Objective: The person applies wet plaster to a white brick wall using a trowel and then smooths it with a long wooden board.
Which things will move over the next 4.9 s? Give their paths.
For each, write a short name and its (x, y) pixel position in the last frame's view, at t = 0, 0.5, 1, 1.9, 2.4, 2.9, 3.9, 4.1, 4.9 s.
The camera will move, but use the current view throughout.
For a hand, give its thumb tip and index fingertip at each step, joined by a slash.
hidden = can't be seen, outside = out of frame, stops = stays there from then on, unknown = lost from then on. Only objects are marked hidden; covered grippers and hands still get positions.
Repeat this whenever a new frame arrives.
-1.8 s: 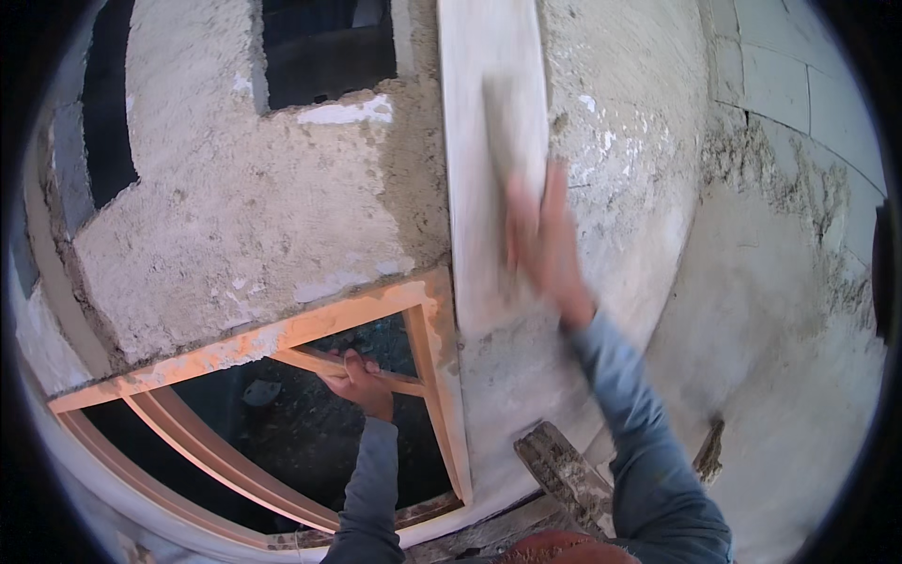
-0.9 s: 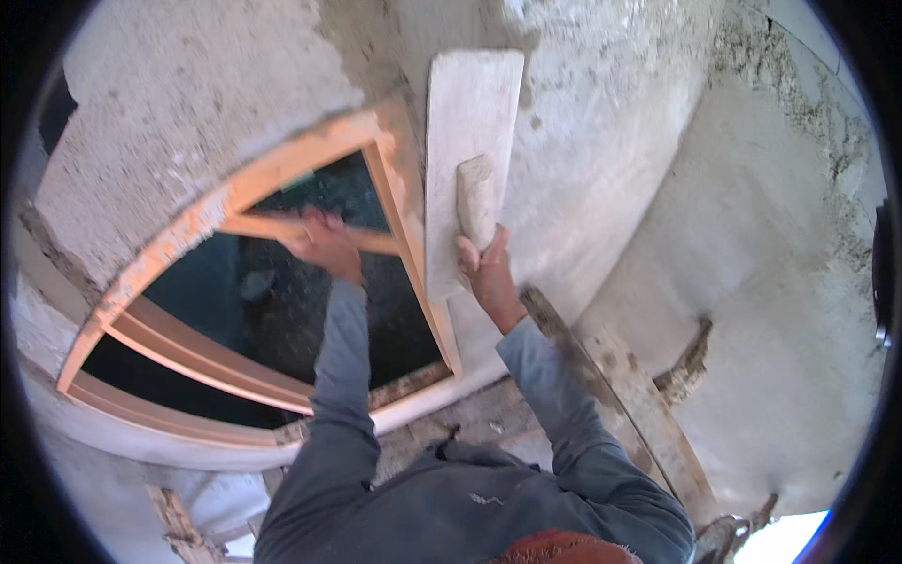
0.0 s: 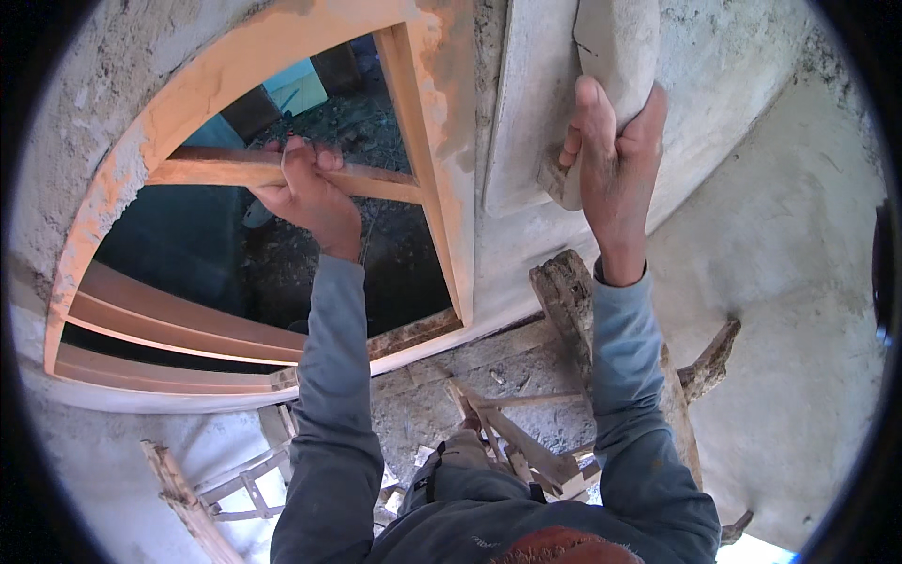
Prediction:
long plastering float with handle: (581, 63) (540, 101) (529, 94) outside (459, 219) (791, 430) outside outside outside
left hand: (301, 146)/(273, 148) (293, 149)/(267, 153) (294, 145)/(268, 151) (300, 140)/(283, 151) (286, 141)/(275, 152) (461, 88)/(437, 65) (374, 34)/(358, 8) (312, 100)/(297, 73) (276, 124)/(261, 108)
right hand: (584, 102)/(607, 94) (520, 193)/(554, 170) (508, 193)/(552, 169) unknown

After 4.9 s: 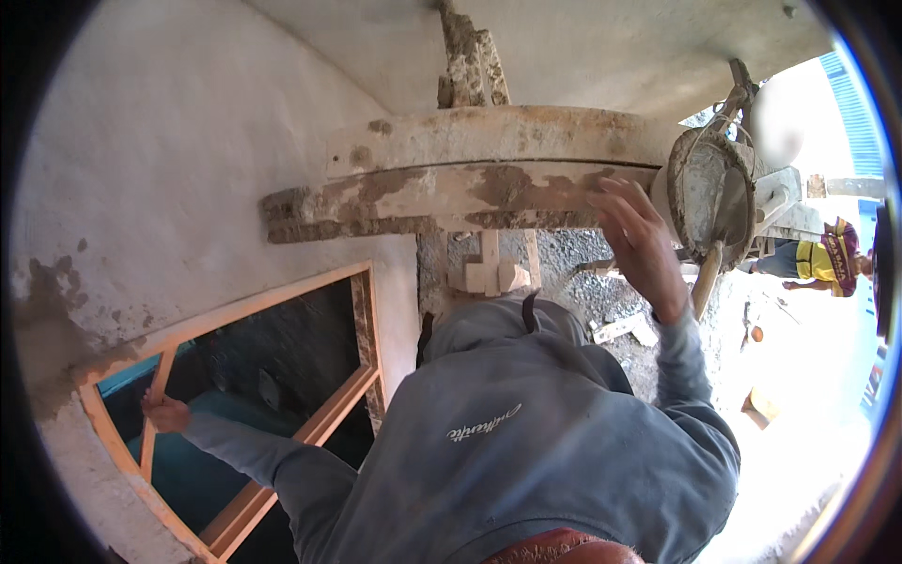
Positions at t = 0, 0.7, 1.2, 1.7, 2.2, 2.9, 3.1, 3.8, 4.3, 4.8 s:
left hand: (150, 387)/(142, 393) (143, 384)/(149, 408) (137, 388)/(146, 407) (138, 387)/(145, 403) (139, 384)/(146, 402) (167, 385)/(162, 399) (168, 377)/(163, 390) (176, 382)/(168, 392) (184, 378)/(176, 379) (231, 314)/(223, 315)
right hand: (602, 218)/(593, 198) (532, 126)/(542, 102) (537, 126)/(546, 105) (535, 123)/(544, 102) (534, 128)/(544, 107) (534, 200)/(550, 158) (534, 199)/(543, 175) (391, 412)/(385, 413) (673, 190)/(672, 188) (607, 273)/(603, 264)

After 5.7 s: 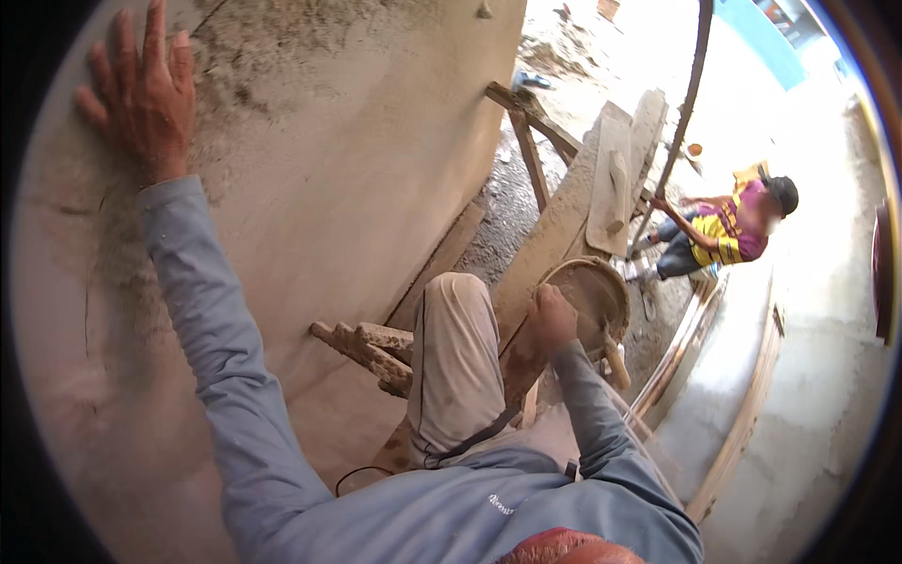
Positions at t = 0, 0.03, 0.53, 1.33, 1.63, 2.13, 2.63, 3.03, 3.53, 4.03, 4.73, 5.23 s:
bucket of wet plaster: (585, 305) (584, 304) (584, 283) (610, 256) (607, 254) (596, 253) stops
metal trowel with wooden handle: (609, 345) (609, 345) (609, 345) (609, 345) (609, 345) (609, 345) (609, 345) (611, 301) (633, 296) (633, 260) (449, 60) (457, 69)
left hand: (173, 42)/(163, 2) (173, 43)/(162, 4) (176, 51)/(165, 1) (181, 79)/(152, 58) (174, 86)/(153, 64) (167, 86)/(147, 74) (159, 92)/(135, 84) (150, 105)/(123, 93) (171, 83)/(146, 66) (163, 91)/(139, 70) (169, 93)/(141, 64) (174, 80)/(145, 50)
right hand: (529, 303)/(540, 298) (532, 304)/(542, 300) (643, 250)/(635, 262) (557, 220)/(565, 225) (559, 219)/(568, 225) (556, 220)/(567, 226) (604, 234)/(617, 237) (615, 306)/(618, 316) (638, 310)/(642, 306) (626, 302)/(645, 295) (444, 95)/(446, 106) (441, 88)/(433, 101)

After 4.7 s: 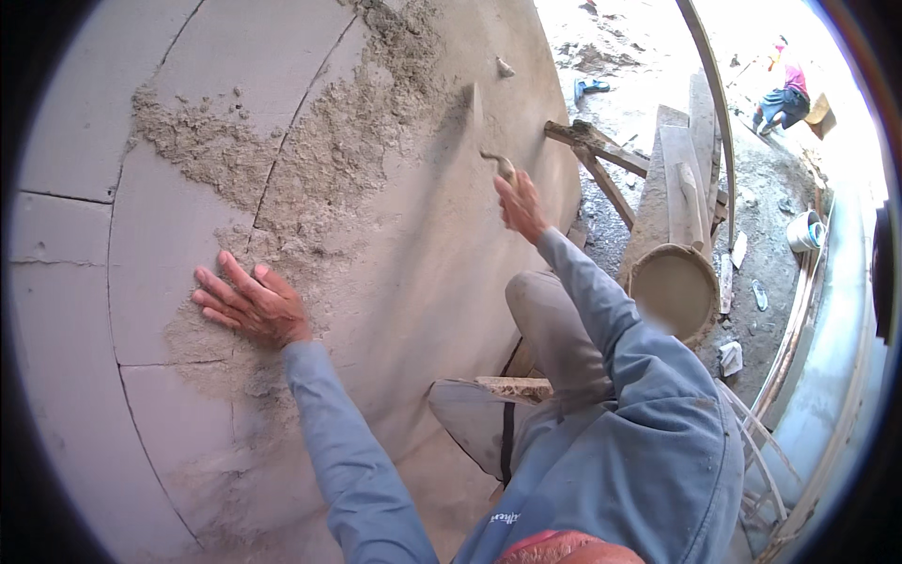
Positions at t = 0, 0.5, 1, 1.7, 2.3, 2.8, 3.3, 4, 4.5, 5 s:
metal trowel with wooden handle: (488, 148) (499, 147) (489, 136) (553, 220) (479, 156) (496, 157) (394, 25) (455, 52) (479, 72) (485, 107)
right hand: (496, 179)/(502, 187) (494, 167)/(492, 178) (495, 158)/(491, 170) (550, 243)/(558, 246) (488, 182)/(496, 194) (500, 179)/(497, 194) (410, 67)/(430, 69) (447, 68)/(452, 79) (469, 89)/(469, 103) (482, 127)/(481, 132)

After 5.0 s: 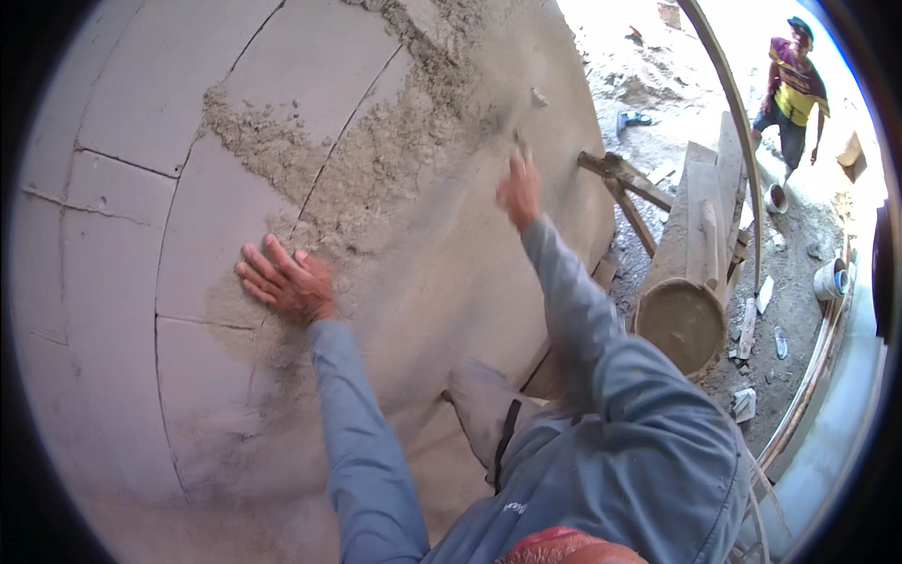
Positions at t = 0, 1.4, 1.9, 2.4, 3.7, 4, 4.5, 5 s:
metal trowel with wooden handle: (517, 135) (549, 215) (452, 96) (552, 266) (318, 380) (355, 396) (484, 314) (508, 320)
left hand: (300, 247)/(272, 232) (298, 242)/(270, 228) (298, 252)/(271, 238) (319, 229)/(279, 217) (312, 230)/(280, 217) (314, 231)/(285, 218) (319, 236)/(286, 221) (298, 248)/(270, 234)
right hand: (512, 154)/(512, 158) (537, 229)/(543, 233) (455, 149)/(468, 127) (556, 290)/(561, 291) (360, 377)/(351, 370) (388, 388)/(379, 379) (516, 339)/(522, 327) (525, 360)/(528, 352)

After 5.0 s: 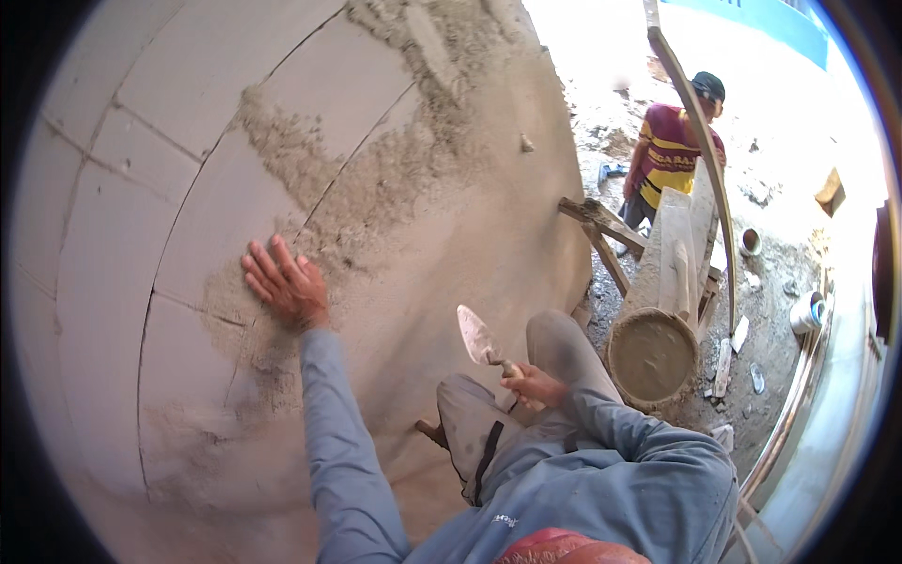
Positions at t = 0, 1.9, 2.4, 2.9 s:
metal trowel with wooden handle: (483, 348) (482, 361) (484, 356) (490, 327)
right hand: (500, 386)/(502, 379) (496, 384)/(499, 387) (495, 385)/(503, 381) (502, 362)/(510, 362)

